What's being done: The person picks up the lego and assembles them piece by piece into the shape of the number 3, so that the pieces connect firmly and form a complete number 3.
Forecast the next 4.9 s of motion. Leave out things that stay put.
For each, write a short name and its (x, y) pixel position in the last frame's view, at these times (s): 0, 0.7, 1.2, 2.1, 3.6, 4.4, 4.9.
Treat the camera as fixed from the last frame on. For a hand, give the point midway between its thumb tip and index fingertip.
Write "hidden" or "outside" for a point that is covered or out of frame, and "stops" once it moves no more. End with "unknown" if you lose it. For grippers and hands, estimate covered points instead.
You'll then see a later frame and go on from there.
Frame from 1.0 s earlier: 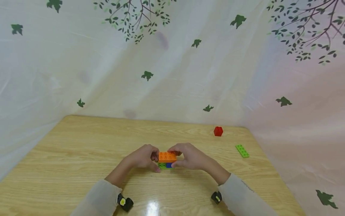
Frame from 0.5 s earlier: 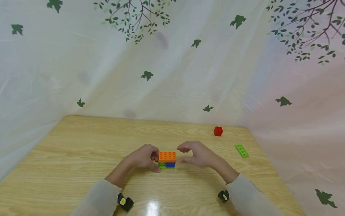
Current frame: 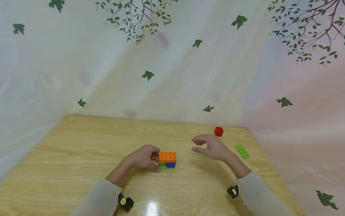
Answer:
red square lego brick: (219, 131) (219, 131) (219, 131) (218, 131) (220, 129) (212, 131) (202, 135)
right hand: (192, 146) (212, 138) (221, 135) (220, 131) (221, 130) (213, 132) (204, 136)

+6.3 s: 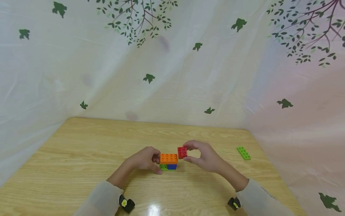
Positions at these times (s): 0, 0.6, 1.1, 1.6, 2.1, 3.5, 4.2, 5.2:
red square lego brick: (182, 152) (182, 150) (175, 153) stops
right hand: (183, 153) (183, 150) (177, 154) stops

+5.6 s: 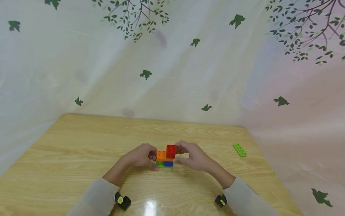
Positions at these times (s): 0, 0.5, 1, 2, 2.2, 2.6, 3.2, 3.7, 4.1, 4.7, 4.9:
flat lime green lego plate: (240, 150) (240, 150) (240, 150) (240, 150) (238, 148) (236, 148) (226, 148) (226, 148) (222, 146) (217, 142) (214, 142)
right hand: (173, 155) (183, 152) (205, 145) (236, 145) (237, 147) (235, 148) (226, 149) (227, 150) (223, 147) (218, 143) (215, 142)

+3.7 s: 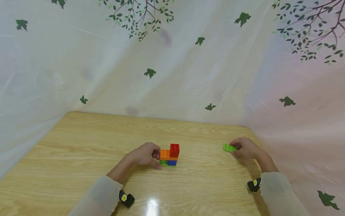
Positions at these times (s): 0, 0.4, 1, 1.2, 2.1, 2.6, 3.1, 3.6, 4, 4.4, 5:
flat lime green lego plate: (230, 148) (227, 146) (221, 142) (218, 141) (208, 139) (202, 139) (196, 139) (188, 140) (180, 143) (173, 145) (171, 145)
right hand: (231, 150) (227, 147) (222, 143) (219, 142) (209, 140) (202, 140) (196, 141) (188, 143) (181, 145) (175, 147) (172, 149)

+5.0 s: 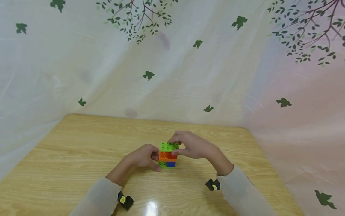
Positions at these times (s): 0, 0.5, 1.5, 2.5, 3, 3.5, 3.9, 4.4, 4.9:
left hand: (160, 165) (160, 165) (161, 165) (160, 165) (160, 166) (153, 154) (135, 143) (135, 136) (153, 149)
right hand: (170, 150) (170, 151) (170, 150) (170, 150) (175, 148) (195, 139) (207, 136) (205, 138) (186, 148)

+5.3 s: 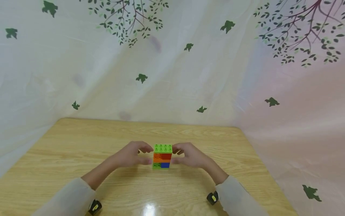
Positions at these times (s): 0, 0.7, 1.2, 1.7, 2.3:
red square lego brick: (167, 156) (167, 155) (166, 147) (165, 141) hidden
flat lime green lego plate: (163, 149) (162, 148) (162, 140) (162, 135) hidden
orange, blue and green lego stack: (162, 161) (161, 162) (161, 158) (161, 154) hidden
left hand: (153, 156) (156, 160) (157, 155) (156, 149) unknown
right hand: (169, 157) (168, 158) (168, 152) (167, 148) unknown

